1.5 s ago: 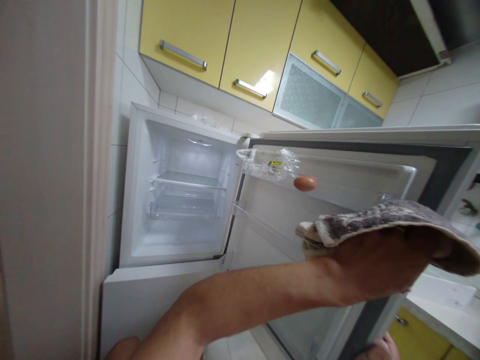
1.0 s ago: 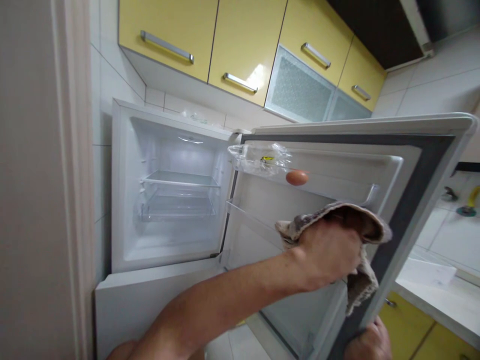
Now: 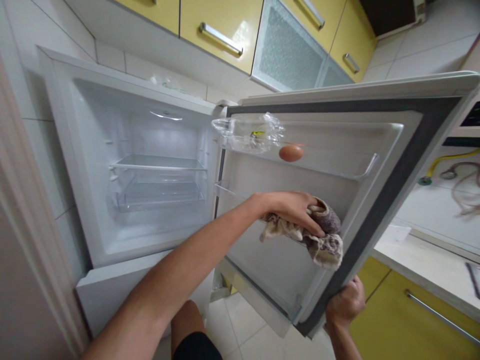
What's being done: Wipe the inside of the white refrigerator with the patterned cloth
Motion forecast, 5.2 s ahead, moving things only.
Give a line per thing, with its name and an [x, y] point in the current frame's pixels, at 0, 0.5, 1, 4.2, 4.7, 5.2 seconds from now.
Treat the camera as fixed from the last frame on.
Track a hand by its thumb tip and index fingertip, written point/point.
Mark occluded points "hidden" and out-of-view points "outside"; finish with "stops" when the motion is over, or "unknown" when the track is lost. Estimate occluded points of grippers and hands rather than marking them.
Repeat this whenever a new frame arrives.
patterned grey and cream cloth: [309, 230] [230, 177] [207, 192] hidden hidden [132, 285]
left hand: [323, 238]/[320, 224] [228, 172]/[227, 165] [202, 185]/[202, 185] unknown
right hand: [352, 280]/[340, 277] [350, 281]/[341, 276] [349, 278]/[342, 277] [183, 252]/[184, 254] [174, 265]/[170, 263] [176, 252]/[170, 254]

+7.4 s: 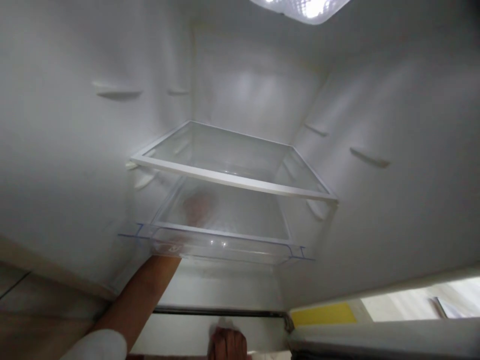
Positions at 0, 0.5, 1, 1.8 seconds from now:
patterned grey and cream cloth: hidden hidden [262, 281] [191, 265]

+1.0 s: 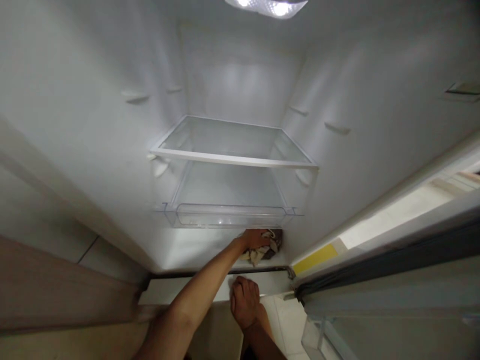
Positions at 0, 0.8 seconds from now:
patterned grey and cream cloth: [265, 245] [205, 239]
left hand: [272, 245]/[272, 238] [191, 235]/[191, 237]
right hand: [237, 289]/[233, 287] [239, 279]/[236, 283]

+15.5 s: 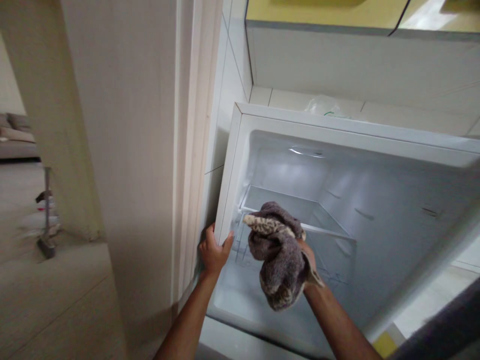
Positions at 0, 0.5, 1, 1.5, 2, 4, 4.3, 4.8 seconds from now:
patterned grey and cream cloth: [279, 254] [251, 201] [256, 185] [269, 187] [317, 198] [260, 167] [258, 174] [260, 177]
right hand: [288, 242]/[289, 246] [254, 181]/[253, 184] [259, 173]/[257, 175] [279, 181]/[280, 183] [332, 192]/[327, 194] [258, 155]/[262, 153] [258, 166]/[261, 164] [254, 176]/[256, 166]

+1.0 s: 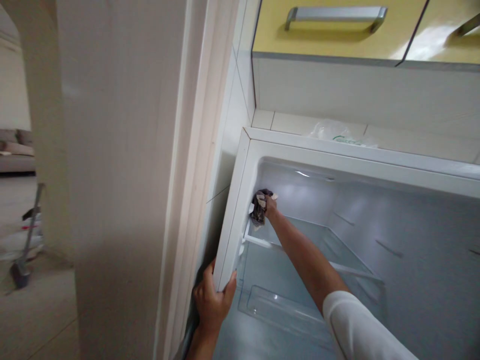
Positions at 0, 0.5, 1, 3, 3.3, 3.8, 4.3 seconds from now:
patterned grey and cream cloth: [261, 206] [275, 208] [331, 222] [265, 188] [265, 197] [274, 209] [263, 215]
right hand: [264, 193]/[262, 196] [286, 202]/[287, 204] [347, 217]/[341, 219] [263, 175]/[268, 174] [265, 188]/[268, 186] [267, 207]/[268, 196] [260, 234]/[259, 231]

